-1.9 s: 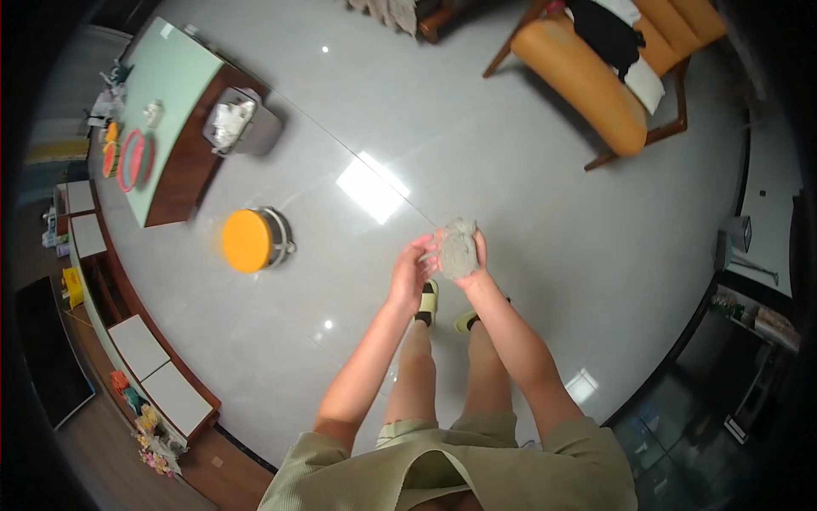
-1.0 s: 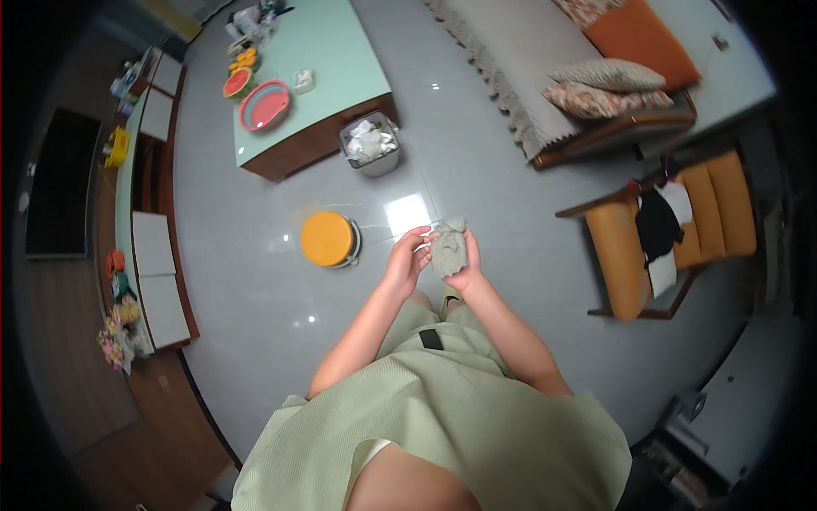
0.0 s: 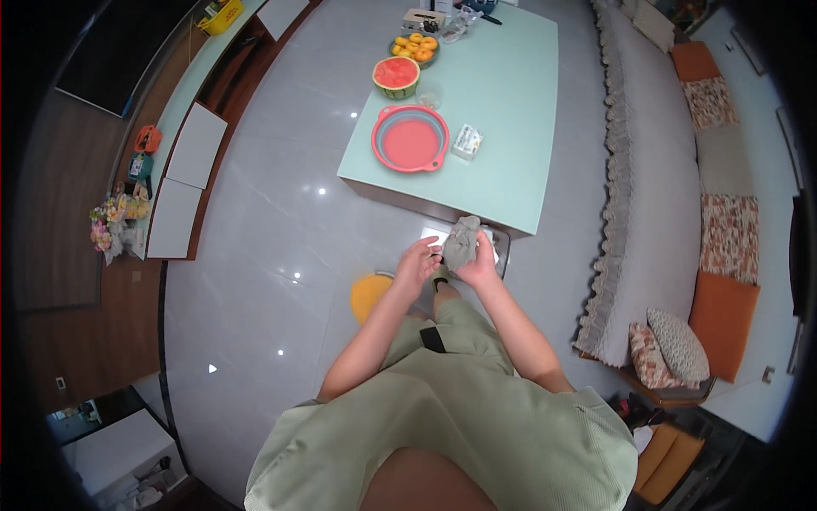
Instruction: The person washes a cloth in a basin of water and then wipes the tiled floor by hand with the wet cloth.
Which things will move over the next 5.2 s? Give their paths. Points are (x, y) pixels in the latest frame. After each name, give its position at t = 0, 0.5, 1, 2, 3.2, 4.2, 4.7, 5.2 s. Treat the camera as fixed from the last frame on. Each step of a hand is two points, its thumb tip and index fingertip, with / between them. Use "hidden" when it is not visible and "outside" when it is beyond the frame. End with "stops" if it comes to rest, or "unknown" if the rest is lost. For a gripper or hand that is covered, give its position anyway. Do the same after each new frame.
grey and pink cloth: (461, 243) (433, 163) (417, 143) (411, 148) (416, 154) (417, 162) stops
left hand: (427, 246)/(436, 238) (419, 168)/(419, 170) (404, 145)/(404, 146) (383, 148)/(382, 148) (412, 175)/(413, 172) (401, 164)/(405, 162) (399, 166)/(407, 159) (406, 159)/(407, 164)
right hand: (473, 230)/(458, 225) (443, 157)/(430, 154) (427, 139)/(422, 135) (430, 147)/(440, 141) (430, 155)/(426, 151) (430, 159)/(430, 157) (428, 168)/(430, 163) (420, 150)/(424, 154)

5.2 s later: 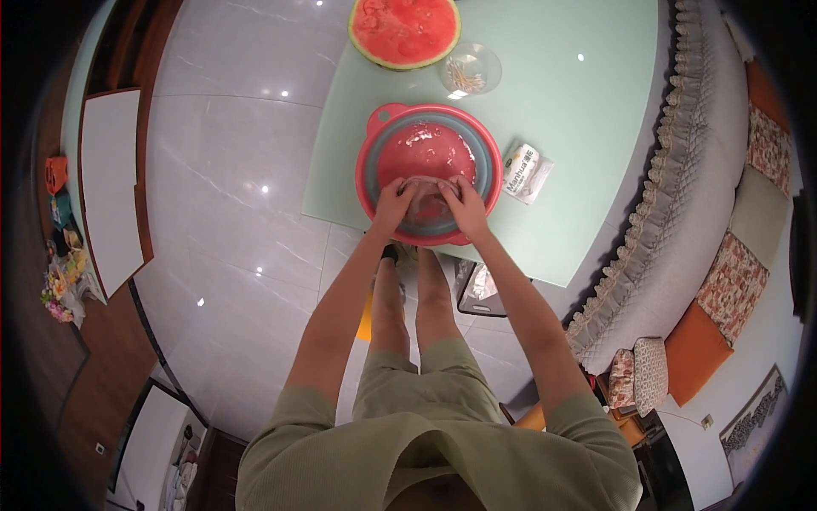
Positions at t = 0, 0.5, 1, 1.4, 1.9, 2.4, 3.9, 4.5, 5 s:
grey and pink cloth: (428, 198) (438, 194) (431, 177) (441, 194) (430, 198) (435, 191) (436, 197) (439, 204) (426, 192)
left hand: (415, 188)/(415, 190) (434, 181)/(438, 194) (417, 216)/(420, 197) (424, 200)/(422, 186) (411, 190)/(408, 174) (404, 181)/(410, 171) (441, 203)/(435, 187) (431, 189)/(431, 190) (424, 172)/(427, 189)
right hand: (443, 188)/(448, 187) (449, 168)/(453, 176) (452, 205)/(450, 192) (455, 190)/(454, 183) (452, 189)/(454, 179) (458, 182)/(452, 177) (451, 196)/(452, 197) (440, 215)/(444, 206) (444, 216)/(444, 199)

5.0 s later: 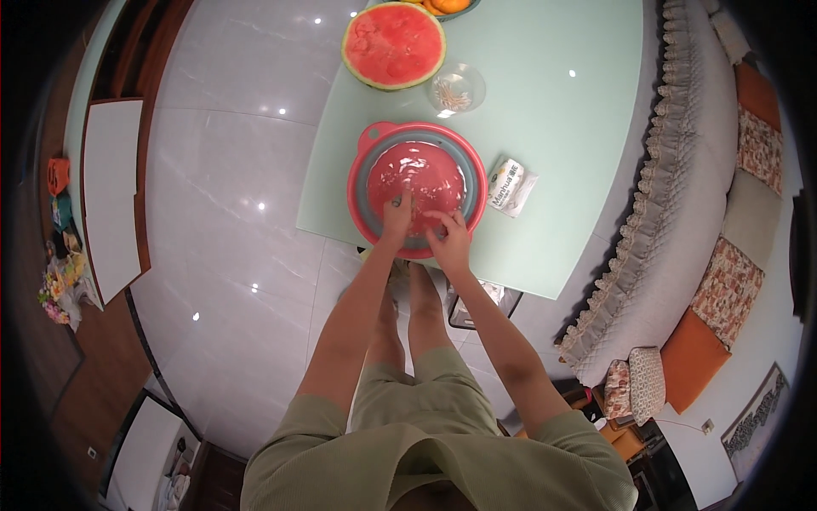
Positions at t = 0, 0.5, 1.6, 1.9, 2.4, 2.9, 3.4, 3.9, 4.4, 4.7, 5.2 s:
grey and pink cloth: (407, 208) hidden (415, 233) (408, 227) (420, 224) (415, 226) (337, 214) (339, 221) (294, 305) (258, 363) (220, 441)
pink and grey collapsible basin: (416, 188) (416, 188) (416, 188) (416, 188) (416, 188) (416, 188) (413, 190) (394, 201) (303, 323) (234, 437) outside
left hand: (405, 189)/(409, 206) (410, 208)/(406, 211) (405, 235)/(423, 201) (399, 229)/(409, 205) (397, 229)/(405, 217) (401, 224)/(412, 212) (349, 217)/(335, 207) (351, 226)/(340, 214) (310, 301)/(298, 293) (270, 360)/(263, 352) (228, 439)/(222, 434)
right hand: (425, 230)/(424, 214) (427, 221)/(424, 203) (409, 240)/(408, 234) (411, 239)/(417, 221) (435, 227)/(427, 220) (431, 220)/(421, 205) (474, 193)/(485, 177) (472, 193)/(475, 178) (444, 218)/(446, 190) (381, 253)/(376, 217) (233, 356)/(212, 319)

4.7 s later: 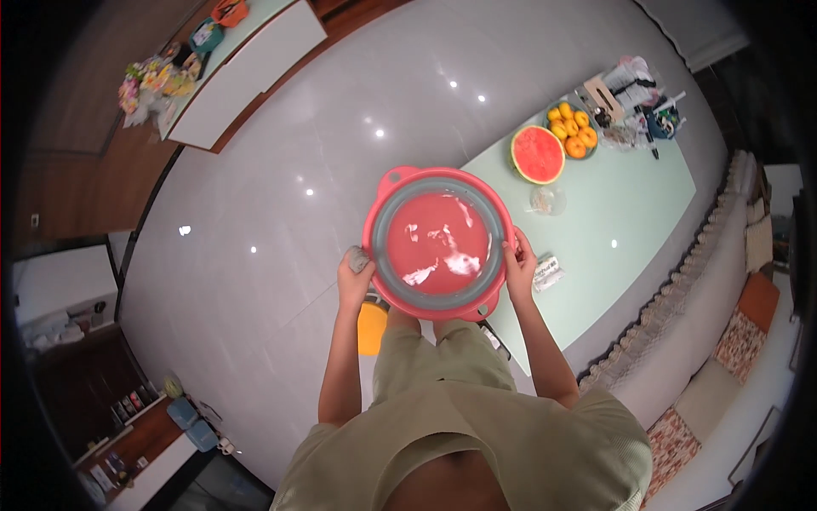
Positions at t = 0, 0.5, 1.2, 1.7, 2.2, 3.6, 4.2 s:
grey and pink cloth: (357, 259) (276, 284) (213, 293) (191, 271) (180, 238) (149, 215) (163, 184)
pink and grey collapsible basin: (439, 243) (356, 247) (262, 239) (225, 196) (202, 155) (169, 146) (192, 114)
left hand: (371, 263)/(368, 256) (292, 286)/(288, 279) (223, 289)/(223, 284) (201, 262)/(199, 261) (187, 227)/(187, 228) (156, 202)/(156, 204) (171, 175)/(170, 176)
right hand: (505, 243)/(510, 227) (439, 219)/(442, 197) (324, 180)/(325, 159) (266, 129)/(265, 114) (228, 86)/(225, 80) (190, 88)/(189, 84) (221, 60)/(220, 54)

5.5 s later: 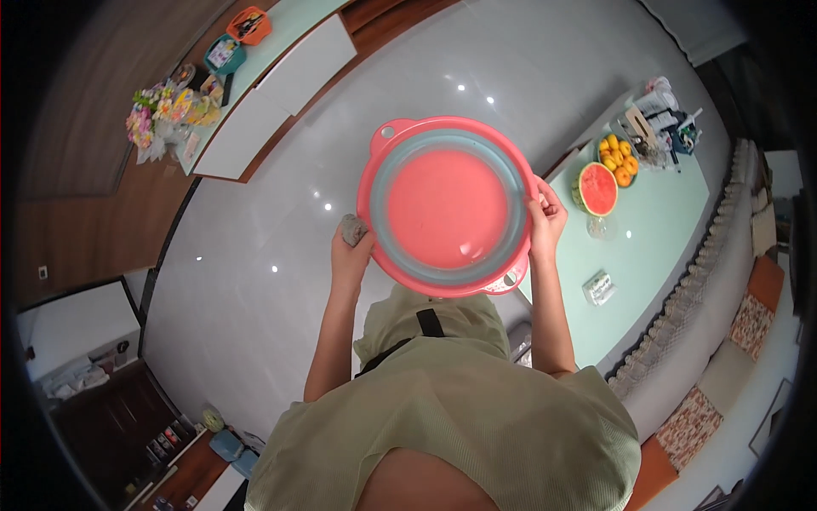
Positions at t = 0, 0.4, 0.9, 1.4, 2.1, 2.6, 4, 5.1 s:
grey and pink cloth: (352, 230) (431, 239) (486, 246) (494, 243) (495, 233) (502, 234) (560, 341) (539, 333)
pink and grey collapsible basin: (447, 207) (521, 230) (555, 257) (544, 260) (537, 253) stops
left hand: (373, 234)/(367, 231) (449, 245)/(444, 244) (497, 256)/(493, 251) (503, 250)/(497, 240) (502, 240)/(496, 229) (509, 242)/(504, 225) (556, 323)/(565, 317) (543, 324)/(543, 316)
right hand: (527, 198)/(530, 178) (583, 235)/(587, 218) (596, 273)/(603, 260) (575, 285)/(582, 280) (561, 280)/(568, 276) (566, 286)/(571, 282) (563, 351)/(571, 346) (554, 334)/(558, 333)

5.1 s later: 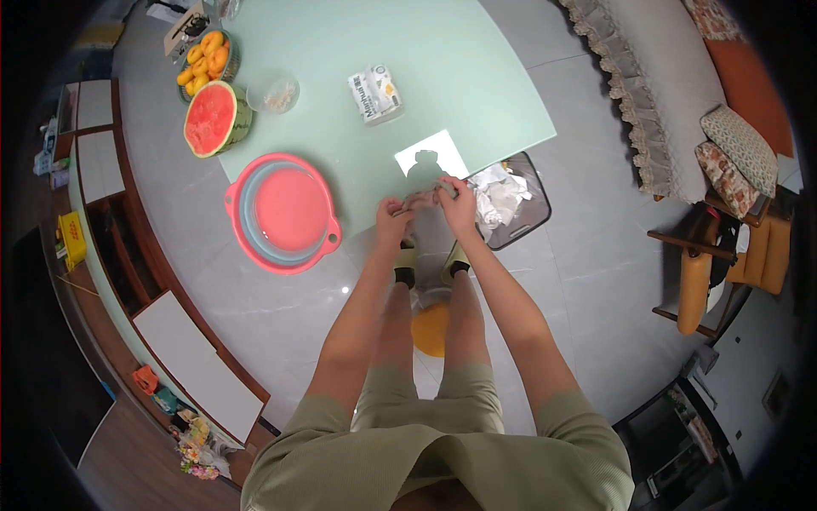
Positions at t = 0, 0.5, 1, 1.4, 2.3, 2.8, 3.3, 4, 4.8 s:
grey and pink cloth: (428, 220) (403, 198) (342, 163) (370, 203) (457, 242) (500, 256) (546, 306) (619, 381) (674, 360)
left hand: (413, 210)/(402, 204) (405, 214)/(401, 202) (371, 187)/(346, 170) (395, 227)/(374, 207) (444, 248)/(454, 229) (498, 243)/(509, 227) (560, 281)/(563, 279) (646, 366)/(642, 361) (691, 337)/(686, 338)
right hand: (439, 192)/(444, 181) (412, 189)/(411, 180) (348, 170)/(340, 151) (379, 207)/(363, 200) (466, 237)/(465, 227) (514, 261)/(507, 250) (547, 322)/(544, 319) (602, 394)/(598, 397) (667, 375)/(665, 373)

